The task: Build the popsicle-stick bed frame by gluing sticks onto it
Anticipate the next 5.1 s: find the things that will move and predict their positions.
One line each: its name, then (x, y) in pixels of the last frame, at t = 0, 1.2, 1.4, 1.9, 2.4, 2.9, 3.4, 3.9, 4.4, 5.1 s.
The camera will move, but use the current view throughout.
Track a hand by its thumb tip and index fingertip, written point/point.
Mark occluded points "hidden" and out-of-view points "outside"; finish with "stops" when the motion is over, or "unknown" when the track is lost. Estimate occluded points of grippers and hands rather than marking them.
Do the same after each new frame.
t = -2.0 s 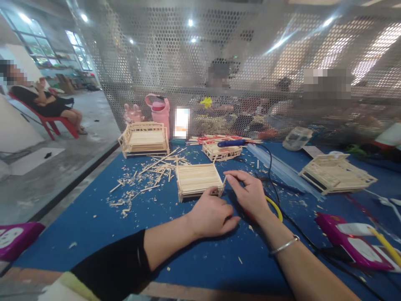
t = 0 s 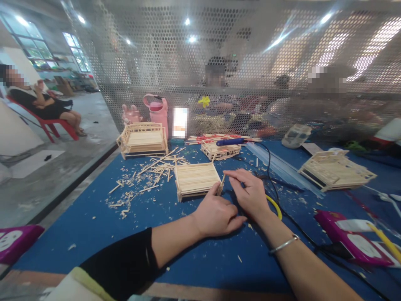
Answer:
scissors with red and yellow handles: (274, 206) (274, 206) (274, 206) (274, 206) (274, 206) (274, 206) (274, 206) (243, 195) (249, 196) (238, 184)
right hand: (232, 177)/(220, 175) (232, 177)/(220, 174) (233, 177)/(221, 175) (235, 176)/(226, 167) (224, 192)/(216, 196) (232, 187)/(226, 188) (279, 250)/(275, 231) (259, 198)/(248, 191) (259, 206)/(261, 205) (244, 178)/(235, 172)

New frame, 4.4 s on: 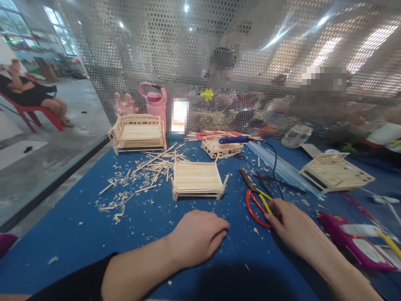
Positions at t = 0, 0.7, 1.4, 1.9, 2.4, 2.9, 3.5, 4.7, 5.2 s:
scissors with red and yellow handles: (256, 198) (246, 186) stops
left hand: (224, 233)/(228, 232) (224, 233)/(230, 229) (224, 233)/(229, 228) (223, 232)/(229, 227) (215, 187)/(221, 166) (224, 185)/(221, 158) (227, 182)/(221, 159) (213, 173)/(215, 157) (213, 174)/(216, 158)
right hand: (265, 208)/(265, 207) (251, 179)/(241, 172) (240, 184)/(226, 170) (242, 186)/(225, 177) (241, 188)/(223, 179) (241, 187)/(221, 178) (227, 179)/(223, 182) (228, 176)/(222, 177) (230, 178)/(224, 180)

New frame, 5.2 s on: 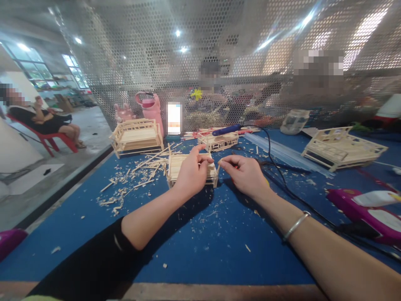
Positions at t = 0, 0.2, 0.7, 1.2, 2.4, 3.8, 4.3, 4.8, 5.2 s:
left hand: (205, 161)/(207, 147) (206, 163)/(208, 147) (208, 167)/(209, 147) (211, 170)/(210, 147) (217, 167)/(223, 161) (201, 179)/(207, 154) (205, 181)/(210, 175) (251, 242)/(229, 235) (234, 221)/(247, 213)
right hand: (220, 162)/(217, 166) (219, 163)/(215, 166) (217, 164)/(214, 167) (218, 164)/(214, 169) (226, 170)/(220, 173) (228, 156)/(221, 158) (239, 151)/(231, 158) (239, 158)/(234, 160) (236, 154)/(231, 161)

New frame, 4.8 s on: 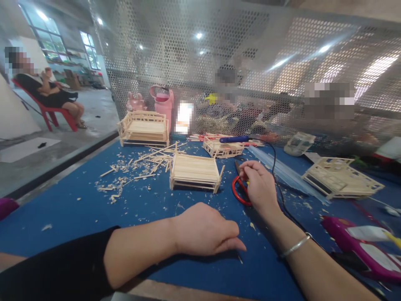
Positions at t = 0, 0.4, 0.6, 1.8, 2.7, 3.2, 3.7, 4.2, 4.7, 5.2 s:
left hand: (245, 252)/(224, 242) (230, 229)/(245, 224) (229, 232)/(249, 226) (208, 182)/(216, 179) (211, 181)/(212, 185) (210, 181)/(212, 186) (210, 182)/(212, 185) (210, 181)/(211, 185) (212, 182)/(212, 187) (209, 185)/(210, 188)
right hand: (245, 168)/(239, 169) (243, 164)/(237, 169) (241, 166)/(233, 168) (223, 173)/(221, 177) (224, 173)/(225, 182) stops

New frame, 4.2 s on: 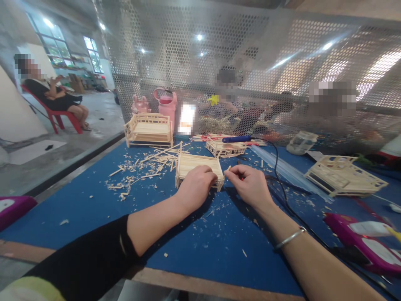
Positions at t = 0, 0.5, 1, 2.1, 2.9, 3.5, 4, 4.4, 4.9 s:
left hand: (214, 179)/(215, 183) (215, 180)/(216, 184) (213, 182)/(214, 186) (210, 183)/(217, 177) (211, 183)/(218, 173) (211, 184)/(217, 172) (211, 183)/(218, 172) (213, 181)/(222, 172) (192, 209)/(177, 230)
right hand: (227, 171)/(228, 180) (227, 171)/(228, 180) (224, 171)/(227, 181) (223, 168)/(225, 179) (224, 169)/(224, 179) (232, 169)/(221, 166) (232, 169)/(222, 163) (237, 168)/(229, 164) (238, 173)/(234, 168)

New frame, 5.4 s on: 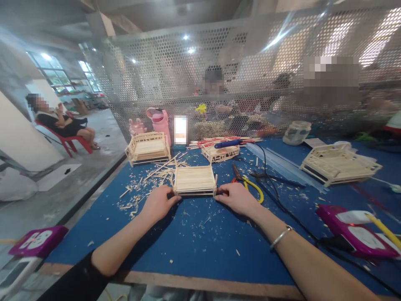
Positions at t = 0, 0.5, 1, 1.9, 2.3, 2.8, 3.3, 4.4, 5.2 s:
left hand: (178, 196)/(175, 199) (179, 190)/(175, 196) (166, 192)/(169, 185) (165, 190)/(168, 182) (165, 190)/(169, 182) (166, 191)/(170, 181) (170, 195)/(178, 179) (170, 194)/(175, 179) (168, 190)/(168, 186)
right hand: (216, 196)/(217, 200) (219, 193)/(217, 197) (228, 183)/(229, 188) (229, 183)/(212, 176) (229, 183)/(212, 176) (228, 183)/(211, 177) (228, 183)/(212, 177) (237, 180)/(235, 161) (234, 186)/(235, 185)

